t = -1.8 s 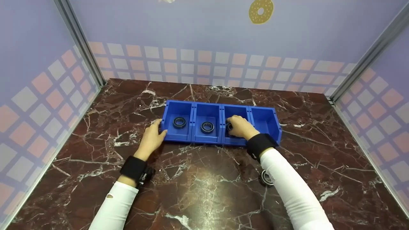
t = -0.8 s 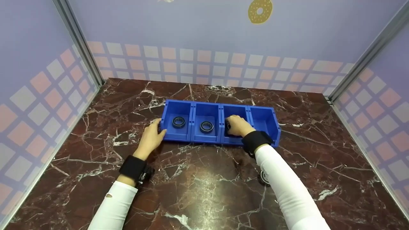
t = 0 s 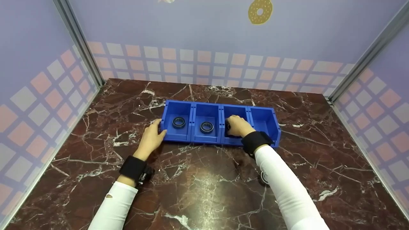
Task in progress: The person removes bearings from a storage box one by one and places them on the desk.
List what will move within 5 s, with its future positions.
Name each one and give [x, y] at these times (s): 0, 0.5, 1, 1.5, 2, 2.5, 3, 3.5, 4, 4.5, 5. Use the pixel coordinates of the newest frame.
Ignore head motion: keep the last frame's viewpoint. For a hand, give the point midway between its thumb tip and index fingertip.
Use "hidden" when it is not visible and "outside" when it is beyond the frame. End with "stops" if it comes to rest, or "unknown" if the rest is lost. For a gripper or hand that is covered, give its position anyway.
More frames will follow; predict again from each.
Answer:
black and silver ball bearing: [229, 126] [229, 126] [229, 126] [229, 125] [230, 123] [231, 122] [232, 120] [233, 118] stops
right hand: [227, 128] [228, 128] [228, 128] [227, 126] [226, 124] [226, 123] [227, 120] [227, 119] stops

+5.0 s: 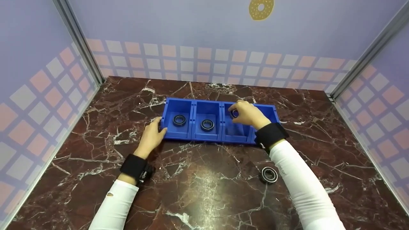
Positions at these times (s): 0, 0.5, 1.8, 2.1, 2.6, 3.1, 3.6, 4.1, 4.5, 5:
black and silver ball bearing: [235, 113] [236, 114] [237, 118] [238, 121] [239, 126] [239, 134] [240, 142] [239, 151] [239, 157] [237, 165]
right hand: [229, 113] [230, 114] [231, 118] [231, 121] [231, 126] [233, 133] [232, 141] [232, 149] [232, 156] [231, 164]

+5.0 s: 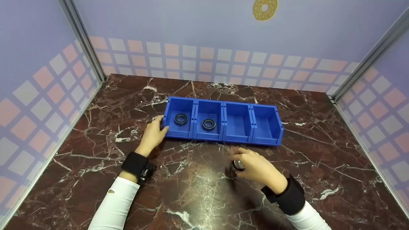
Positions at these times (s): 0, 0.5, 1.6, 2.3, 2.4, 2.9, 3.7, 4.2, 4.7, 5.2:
black and silver ball bearing: [238, 165] [237, 169] [236, 173] stops
right hand: [232, 163] [232, 168] [231, 172] [230, 174] [230, 174] [230, 173] [230, 172] [230, 167] [236, 158] [248, 148]

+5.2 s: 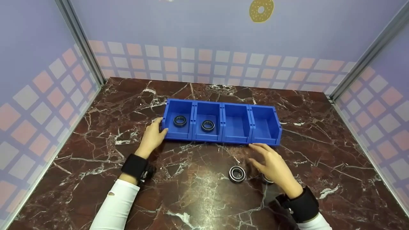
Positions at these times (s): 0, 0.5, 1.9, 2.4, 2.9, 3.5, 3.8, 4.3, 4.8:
right hand: [247, 149] [260, 141] [278, 135] [276, 132] [274, 130] stops

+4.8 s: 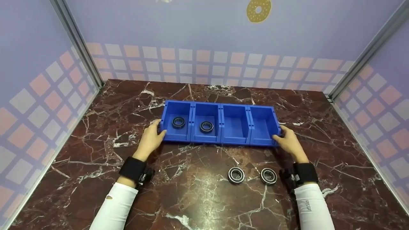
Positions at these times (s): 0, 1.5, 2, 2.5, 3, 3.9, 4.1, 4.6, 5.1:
left hand: [162, 122] [162, 123] [162, 123] [162, 121] [165, 119] [183, 115] [187, 115] [196, 116] [204, 115]

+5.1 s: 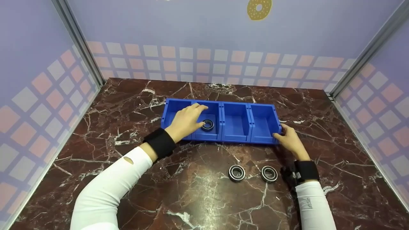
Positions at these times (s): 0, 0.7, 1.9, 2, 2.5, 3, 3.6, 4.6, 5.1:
left hand: [204, 113] [209, 117] stops

